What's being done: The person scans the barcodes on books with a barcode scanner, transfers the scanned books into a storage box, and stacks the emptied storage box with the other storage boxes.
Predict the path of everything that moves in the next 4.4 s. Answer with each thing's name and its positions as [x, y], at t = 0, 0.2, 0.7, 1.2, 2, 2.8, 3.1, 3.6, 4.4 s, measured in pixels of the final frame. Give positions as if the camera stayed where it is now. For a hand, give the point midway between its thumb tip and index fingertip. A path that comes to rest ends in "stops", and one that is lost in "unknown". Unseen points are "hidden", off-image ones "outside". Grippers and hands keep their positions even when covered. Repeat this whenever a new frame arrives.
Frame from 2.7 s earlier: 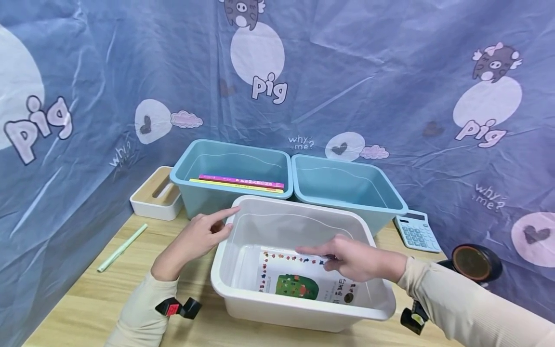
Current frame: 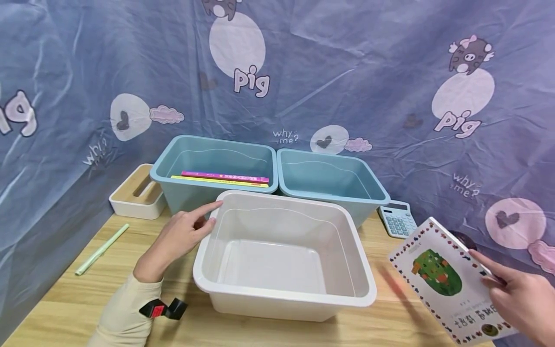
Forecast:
white book with green illustration: [451, 281] [445, 293] [440, 289] [440, 286] [440, 285] [441, 241] [421, 194] [312, 143] [230, 144]
right hand: [494, 260] [486, 269] [479, 270] [478, 267] [479, 267] [485, 214] [470, 167] [346, 121] [253, 128]

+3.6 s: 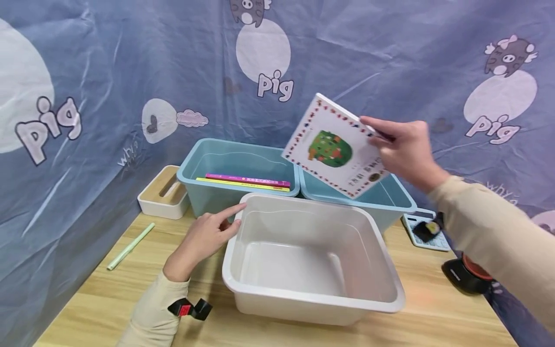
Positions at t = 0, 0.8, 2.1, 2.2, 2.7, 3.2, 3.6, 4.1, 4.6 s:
white book with green illustration: [338, 147] [253, 147] [242, 172] [259, 174] stops
left hand: [247, 215] [247, 214] [247, 214] [247, 214] [248, 214] [247, 214] [247, 214] [243, 226] [244, 232]
right hand: [375, 126] [277, 131] [254, 166] [256, 163] [296, 181] [374, 231] [391, 254] [393, 260] [395, 265]

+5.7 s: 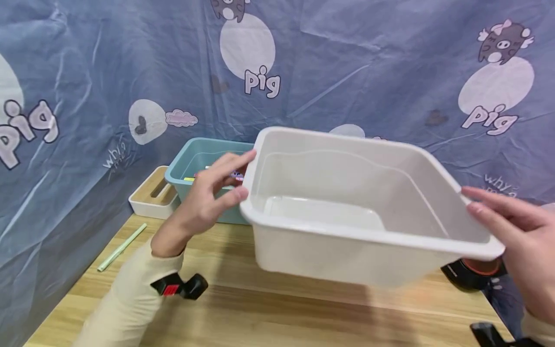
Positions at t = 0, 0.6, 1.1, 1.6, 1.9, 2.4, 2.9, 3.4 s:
white plastic storage box: [360, 206] [366, 143] [359, 145] [359, 152] [357, 156] [352, 167] [349, 175] [348, 176]
left hand: [255, 170] [293, 104] [300, 112] [303, 122] [304, 128] [302, 142] [301, 154] [301, 158]
right hand: [477, 200] [472, 124] [452, 127] [442, 138] [435, 145] [431, 157] [425, 168] [423, 175]

